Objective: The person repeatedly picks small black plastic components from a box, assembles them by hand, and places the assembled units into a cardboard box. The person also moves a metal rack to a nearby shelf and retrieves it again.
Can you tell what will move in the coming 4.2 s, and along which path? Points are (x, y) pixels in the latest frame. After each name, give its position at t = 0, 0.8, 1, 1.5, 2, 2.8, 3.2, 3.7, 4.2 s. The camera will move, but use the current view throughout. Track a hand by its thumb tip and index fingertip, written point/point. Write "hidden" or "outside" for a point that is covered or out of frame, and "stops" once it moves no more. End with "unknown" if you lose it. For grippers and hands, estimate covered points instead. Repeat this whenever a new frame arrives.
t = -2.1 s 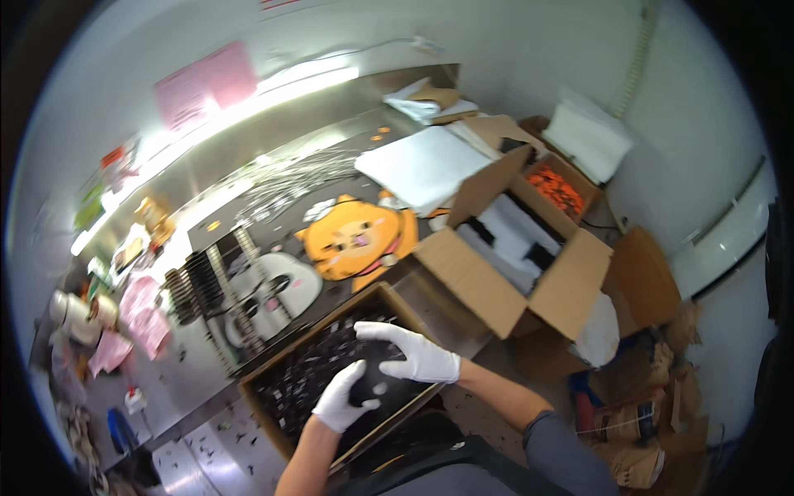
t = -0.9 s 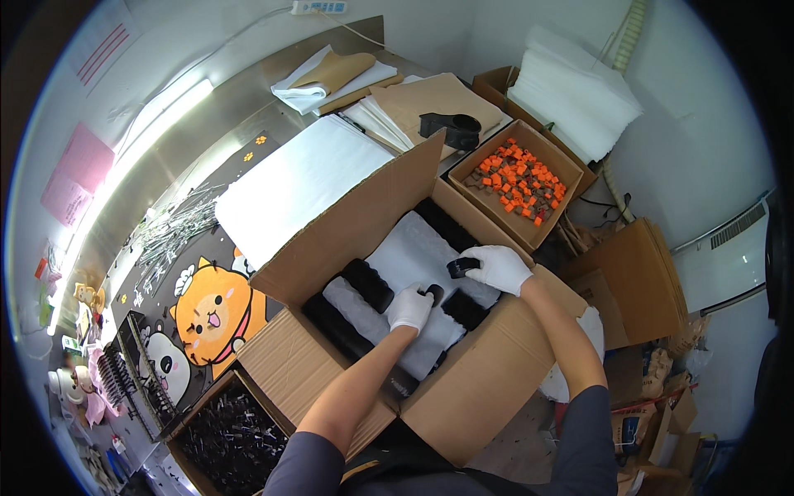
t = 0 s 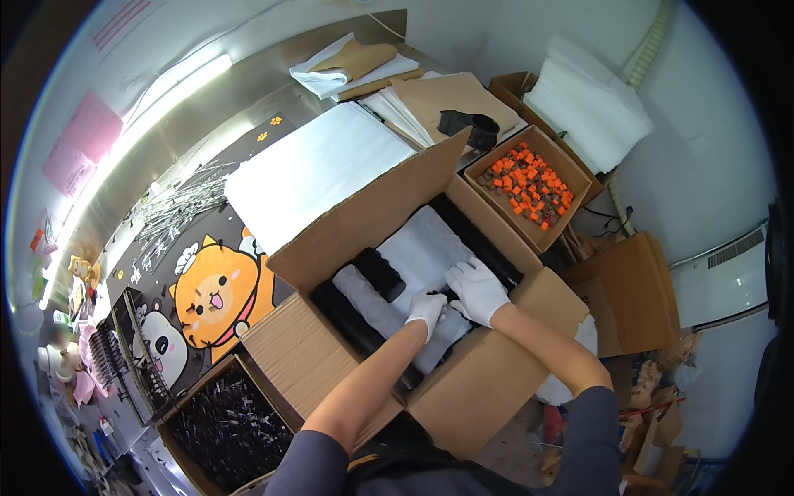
stack of black plastic parts: (434, 295) (405, 289) hidden hidden hidden hidden hidden hidden hidden
left hand: (444, 300)/(443, 288) (352, 404)/(363, 390) (258, 413)/(260, 400) (153, 420)/(142, 414) (170, 419)/(158, 408) (181, 443)/(169, 434) (196, 439)/(186, 425) (132, 385)/(129, 381) (122, 362)/(116, 355)
right hand: (454, 303)/(453, 280) (413, 300)/(415, 276) (412, 300)/(418, 273) (167, 391)/(160, 381) (168, 392)/(166, 383) (181, 378)/(180, 372) (199, 428)/(187, 416) (139, 375)/(136, 370) (139, 357)/(132, 335)

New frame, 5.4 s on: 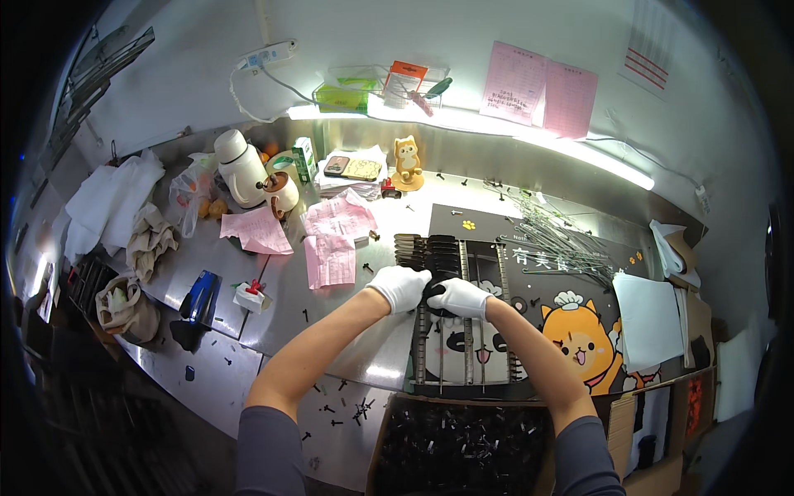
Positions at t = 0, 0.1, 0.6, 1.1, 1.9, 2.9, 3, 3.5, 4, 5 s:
stack of black plastic parts: hidden hidden (421, 306) (468, 389) (444, 442) hidden hidden hidden hidden hidden
stack of black plastic parts: (435, 295) (435, 296) (458, 304) (488, 382) (462, 444) (490, 264) (482, 262) hidden hidden (478, 365)
left hand: (417, 290)/(418, 284) (419, 293)/(415, 294) (432, 311)/(415, 296) (479, 383)/(471, 379) (452, 449)/(457, 418) (450, 264)/(455, 257) (449, 269)/(454, 266) (449, 292)/(442, 280) (452, 283)/(444, 273) (467, 365)/(465, 360)
right hand: (429, 303)/(430, 306) (431, 303)/(432, 304) (446, 308)/(446, 296) (474, 391)/(476, 394) (452, 443)/(458, 440) (483, 266)/(480, 261) (477, 264)/(476, 262) (468, 288)/(466, 277) (465, 287)/(465, 287) (469, 380)/(467, 379)

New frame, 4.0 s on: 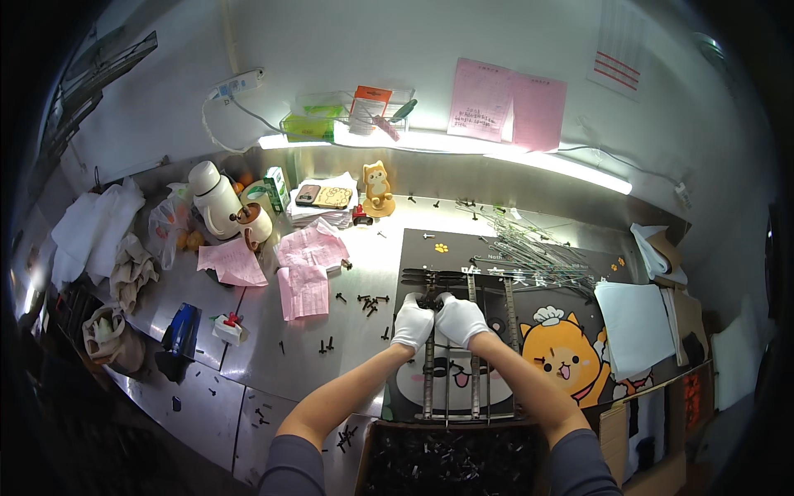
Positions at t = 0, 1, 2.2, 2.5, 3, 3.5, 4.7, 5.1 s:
stack of black plastic parts: hidden hidden hidden (422, 285) (393, 276) (434, 394) hidden (617, 440)
stack of black plastic parts: hidden (459, 398) hidden hidden (453, 283) (483, 370) (645, 444) (659, 442)
left hand: (428, 307)/(420, 297) (445, 391)/(442, 386) (424, 292)/(425, 281) (427, 291)/(427, 279) (401, 279)/(402, 264) (446, 373)/(454, 374) (625, 453)/(625, 445) (638, 441)/(642, 429)
right hand: (441, 311)/(442, 311) (448, 405)/(446, 404) (446, 293)/(445, 278) (446, 285)/(443, 278) (442, 278)/(441, 280) (473, 350)/(464, 336) (635, 442)/(635, 435) (647, 437)/(650, 428)

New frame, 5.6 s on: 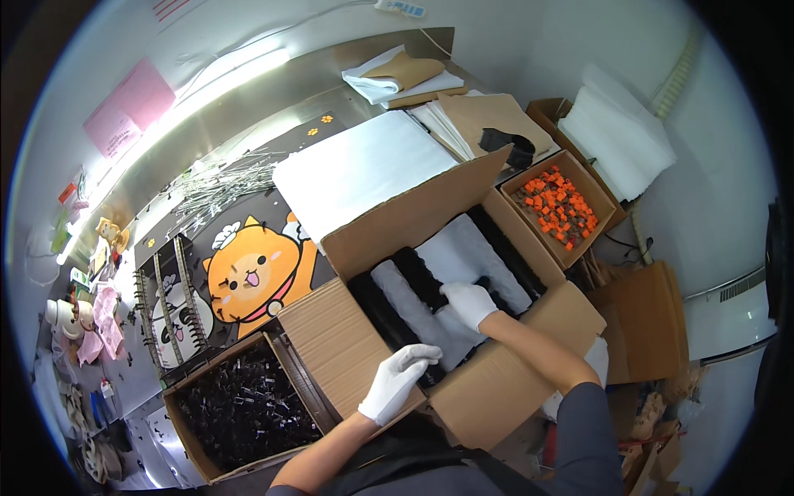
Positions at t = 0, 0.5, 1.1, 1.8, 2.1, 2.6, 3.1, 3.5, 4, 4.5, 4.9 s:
metal rack partly filled with black parts: (174, 308) (174, 308) (174, 308) (174, 308) (174, 308) (174, 308) (174, 308) (174, 308) (174, 308) (223, 372) (191, 403)
left hand: (424, 364)/(436, 352) (445, 299)/(445, 286) (443, 308)/(445, 295) (474, 310)/(464, 304) (471, 306)/(463, 306) (445, 276)/(436, 266) (459, 292)/(460, 286) (457, 279)/(461, 278) (265, 401)/(264, 396) (198, 422)/(195, 413) (177, 398)/(187, 367)
right hand: (445, 303)/(449, 294) (483, 277)/(482, 265) (478, 278)/(475, 263) (487, 294)/(499, 287) (486, 284)/(489, 278) (482, 291)/(479, 286) (474, 288)/(476, 283) (482, 273)/(483, 272) (179, 327)/(178, 307) (242, 385)/(237, 351) (235, 427)/(217, 397)

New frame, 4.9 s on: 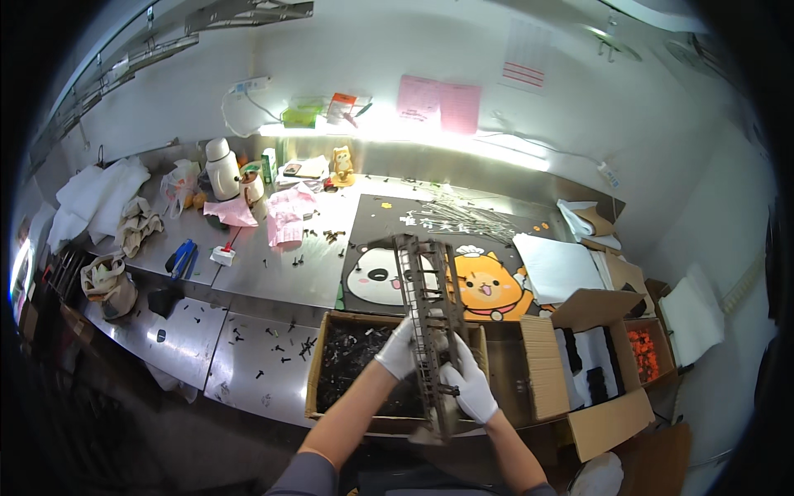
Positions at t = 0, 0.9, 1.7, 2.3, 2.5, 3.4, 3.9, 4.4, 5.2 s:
metal rack partly filled with black parts: (432, 329) (410, 368) (383, 394) outside outside hidden hidden hidden hidden
metal rack full of black parts: hidden hidden hidden hidden hidden outside (297, 244) (387, 258) (376, 246)
left hand: (420, 317)/(432, 305) (415, 383)/(429, 336) (415, 387)/(410, 342) outside outside outside (306, 262)/(252, 247) (349, 250)/(364, 248) (401, 287)/(399, 258)
right hand: (451, 369)/(453, 339) (494, 317)/(493, 325) (427, 245)/(421, 228) (324, 420)/(311, 419) (324, 460)/(316, 458) (356, 455)/(349, 450) (412, 381)/(402, 373) (430, 315)/(430, 308) (426, 285)/(428, 262)

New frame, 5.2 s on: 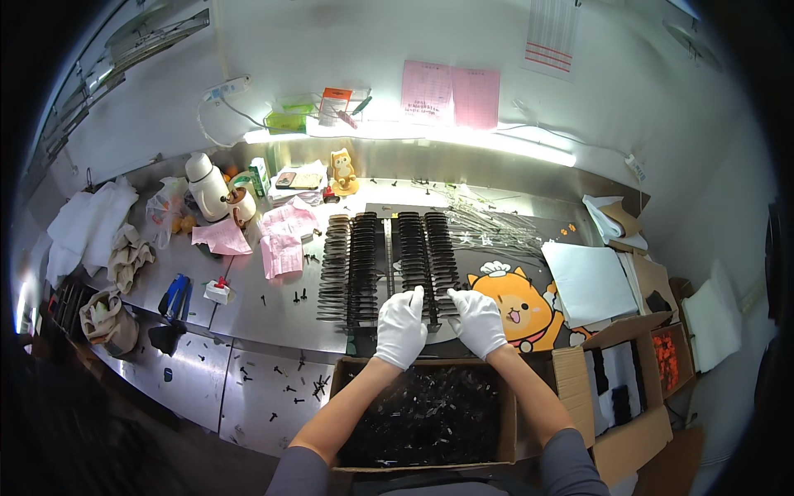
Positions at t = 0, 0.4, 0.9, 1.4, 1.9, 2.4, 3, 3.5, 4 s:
handful of black plastic parts: hidden hidden hidden hidden hidden (413, 331) hidden hidden (419, 308)
handful of black plastic parts: hidden hidden (437, 315) (448, 328) hidden hidden hidden (430, 299) (448, 314)
left hand: (422, 323)/(418, 291) (422, 319)/(418, 299) (421, 326)/(420, 306) (423, 324)/(425, 303) (422, 329)/(419, 307) (434, 324)/(433, 324) (425, 309)/(424, 289) (422, 308)/(420, 294) (436, 314)/(434, 306)
right hand: (449, 319)/(452, 293) (446, 315)/(448, 300) (440, 328)/(442, 311) (445, 314)/(441, 320) (428, 337)/(433, 332) (431, 339)/(437, 338) (442, 306)/(435, 286) (433, 306)/(432, 292) (445, 327)/(437, 322)

